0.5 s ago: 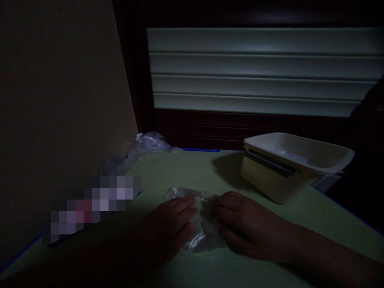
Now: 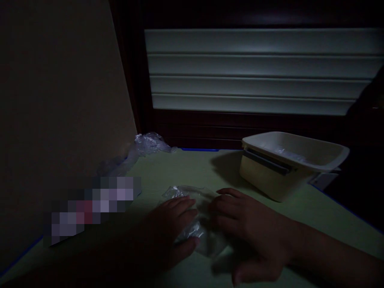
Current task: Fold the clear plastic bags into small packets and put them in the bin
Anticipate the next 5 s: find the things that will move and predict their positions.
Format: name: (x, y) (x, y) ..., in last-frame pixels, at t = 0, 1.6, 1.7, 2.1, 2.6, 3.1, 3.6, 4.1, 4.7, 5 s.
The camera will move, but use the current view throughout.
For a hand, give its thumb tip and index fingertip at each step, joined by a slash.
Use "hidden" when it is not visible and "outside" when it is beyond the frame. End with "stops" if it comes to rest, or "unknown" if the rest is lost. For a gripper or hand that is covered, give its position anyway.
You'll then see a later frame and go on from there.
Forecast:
clear plastic bag: (201, 221) (235, 242) (229, 236) (212, 215) (218, 221) (214, 222) (217, 216) (214, 215) (207, 205) (206, 203)
right hand: (229, 281)/(214, 237) (222, 184)/(232, 200) (224, 177)/(233, 193) (227, 179)/(230, 190) (228, 176)/(229, 175) (231, 187)/(227, 172) (207, 229)/(200, 195) (238, 221)/(228, 194) (198, 245)/(197, 237) (192, 241)/(189, 244)

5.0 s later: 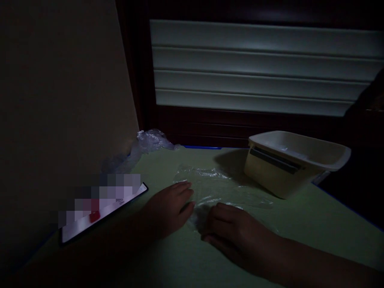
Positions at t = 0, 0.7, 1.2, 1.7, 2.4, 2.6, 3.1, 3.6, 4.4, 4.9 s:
clear plastic bag: (216, 200) (218, 200) (218, 206) (220, 207) (216, 207) (216, 206) (216, 206) (216, 207) (220, 203) (218, 211)
left hand: (193, 204)/(196, 196) (193, 204)/(195, 194) (190, 203)/(195, 193) (193, 201)/(196, 188) (186, 200)/(189, 187) (191, 201)/(193, 183) (194, 209)/(190, 187) (192, 209)/(191, 187) (186, 225)/(200, 218) (197, 223)/(192, 228)
right hand: (206, 237)/(202, 241) (208, 227)/(201, 230) (225, 245)/(219, 256) (212, 206)/(201, 194) (245, 242)/(232, 207) (229, 205)/(219, 181) (213, 191)/(213, 175) (234, 184)/(228, 175) (214, 246)/(213, 254) (214, 217)/(216, 226)

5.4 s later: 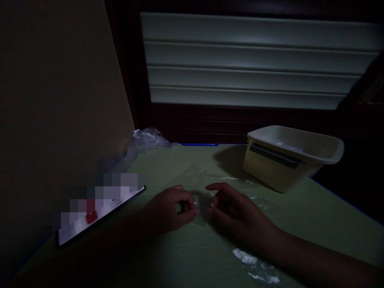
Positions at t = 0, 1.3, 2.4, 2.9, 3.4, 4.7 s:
clear plastic bag: (210, 208) (218, 208) (218, 214) (220, 213) (222, 209) (217, 213)
left hand: (195, 211)/(192, 214) (192, 199)/(187, 202) (195, 218)/(191, 219) (196, 221)/(197, 232) (190, 229)/(206, 231) (206, 228)/(199, 235)
right hand: (211, 209)/(203, 192) (209, 234)/(198, 218) (222, 214)/(231, 229) (235, 260)/(230, 264) (231, 264)/(226, 280) (224, 217)/(222, 211)

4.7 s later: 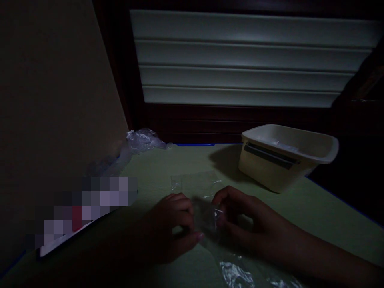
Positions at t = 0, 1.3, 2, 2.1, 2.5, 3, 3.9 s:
left hand: (199, 233)/(191, 241) (189, 213)/(191, 220) (200, 242)/(194, 243) unknown
right hand: (216, 223)/(214, 216) (221, 217)/(217, 220) (229, 260)/(211, 217) (226, 244)/(215, 227) (233, 287)/outside (223, 266)/(223, 276) (217, 247)/(217, 253)

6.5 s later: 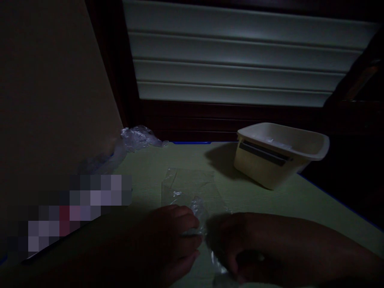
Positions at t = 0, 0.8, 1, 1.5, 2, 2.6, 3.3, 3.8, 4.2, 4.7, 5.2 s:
clear plastic bag: (199, 212) (201, 213) (200, 213) (198, 210) (200, 211) (198, 210) (199, 211) (197, 207) (195, 204) (196, 205) (194, 209)
left hand: (196, 250)/(196, 251) (197, 255)/(200, 255) (197, 256)/(204, 249) (202, 256)/(210, 248) (200, 256)/(199, 255) (199, 248)/(200, 249) (198, 253)/(195, 255) (204, 277)/(196, 248) (195, 255)/(190, 260) unknown
right hand: (241, 280)/outside (215, 213)/(204, 201) (211, 211)/(200, 201) (213, 213)/(200, 204) (219, 239)/(217, 242) (218, 212)/(225, 224) (226, 236)/(223, 247) (223, 236)/(225, 242) (222, 246)/(209, 235) (211, 239)/(209, 239) (203, 231)/(210, 232)

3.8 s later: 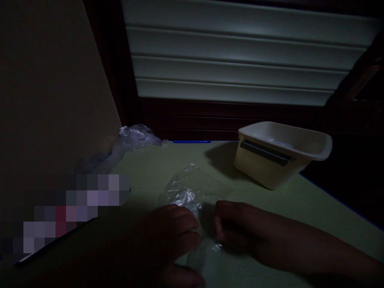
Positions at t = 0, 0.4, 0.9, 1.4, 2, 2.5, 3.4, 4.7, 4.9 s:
clear plastic bag: (197, 208) (195, 205) (195, 206) (193, 210) (194, 206) (192, 206) (196, 218) (202, 237) (202, 238)
left hand: (203, 280)/(195, 250) (194, 257)/(189, 262) unknown
right hand: (224, 238)/(226, 245) (222, 248)/(209, 236) (210, 241)/(209, 240) (203, 232)/(210, 233) (203, 234)/(199, 242) (211, 228)/(202, 236) (216, 216)/(203, 200) (217, 188)/(217, 192) (218, 185)/(218, 189)

